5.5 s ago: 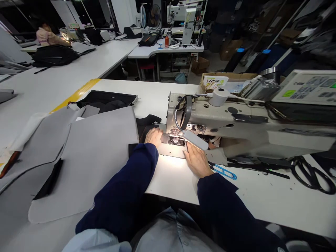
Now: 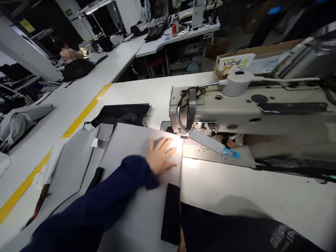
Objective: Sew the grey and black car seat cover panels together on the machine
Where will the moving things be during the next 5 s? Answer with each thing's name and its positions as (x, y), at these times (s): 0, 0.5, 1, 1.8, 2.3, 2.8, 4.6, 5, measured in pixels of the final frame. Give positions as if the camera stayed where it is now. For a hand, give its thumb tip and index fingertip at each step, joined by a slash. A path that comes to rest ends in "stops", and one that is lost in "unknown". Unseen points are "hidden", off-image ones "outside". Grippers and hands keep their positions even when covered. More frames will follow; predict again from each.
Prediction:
grey and black car seat cover: (123, 182) (124, 171) (127, 165) (138, 156) (142, 155) (130, 141) (132, 141) (129, 142)
left hand: (175, 162)/(176, 149) (168, 173)/(171, 160) (168, 155)/(172, 147) (171, 144)/(172, 142) (176, 162)/(179, 161) (172, 153)/(177, 155) (180, 162)/(180, 153) (161, 153)/(175, 152)

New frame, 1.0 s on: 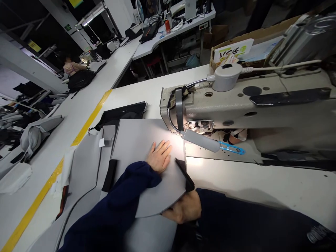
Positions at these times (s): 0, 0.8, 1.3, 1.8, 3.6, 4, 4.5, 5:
grey and black car seat cover: (131, 168) (137, 158) (143, 157) (126, 145) (131, 142) (129, 145) (132, 149) (135, 146)
left hand: (168, 156)/(172, 147) (170, 145)/(172, 142) (177, 162)/(179, 161) (171, 154)/(177, 156) (180, 163)/(180, 153) (161, 155)/(175, 152) (167, 157)/(176, 152) (170, 146)/(176, 145)

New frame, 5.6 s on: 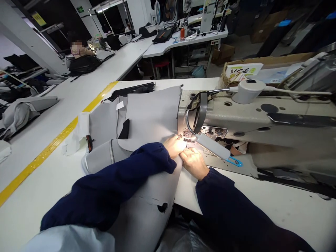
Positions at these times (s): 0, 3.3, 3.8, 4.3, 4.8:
grey and black car seat cover: (139, 140) (142, 133) (143, 136) (140, 135) (145, 133)
left hand: (180, 147)/(181, 147) (160, 144)/(166, 141) (171, 142)/(171, 143) (179, 148)/(178, 141) (178, 145)/(177, 142)
right hand: (185, 155)/(181, 158) (162, 188)/(163, 188) (169, 195)/(166, 179) (176, 177)/(172, 172) (191, 188)/(182, 183)

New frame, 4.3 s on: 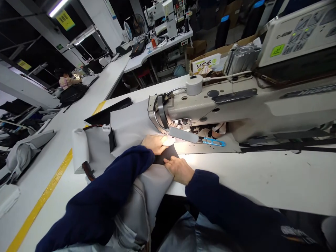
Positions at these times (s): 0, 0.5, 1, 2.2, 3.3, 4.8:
left hand: (168, 146)/(167, 140) (167, 143)/(167, 141) (167, 140)/(167, 141) (168, 145)/(171, 141) (170, 146)/(169, 148) unknown
right hand: (172, 172)/(168, 169) (187, 179)/(179, 176) (173, 155)/(169, 146) (178, 168)/(173, 160) (176, 159)/(172, 152) (169, 174)/(168, 167)

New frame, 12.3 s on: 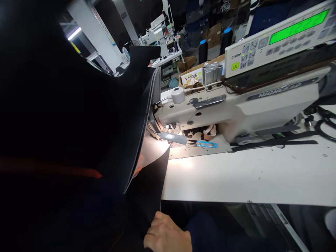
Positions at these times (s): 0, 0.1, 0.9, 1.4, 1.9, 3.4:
grey and black car seat cover: (94, 140) (93, 142) (110, 157) (110, 154) (111, 159) (109, 149)
right hand: (162, 222)/(163, 225) (157, 219)/(160, 223) (162, 215)/(161, 212) (165, 221)/(163, 214) (173, 224)/(170, 218) (172, 211)/(170, 206)

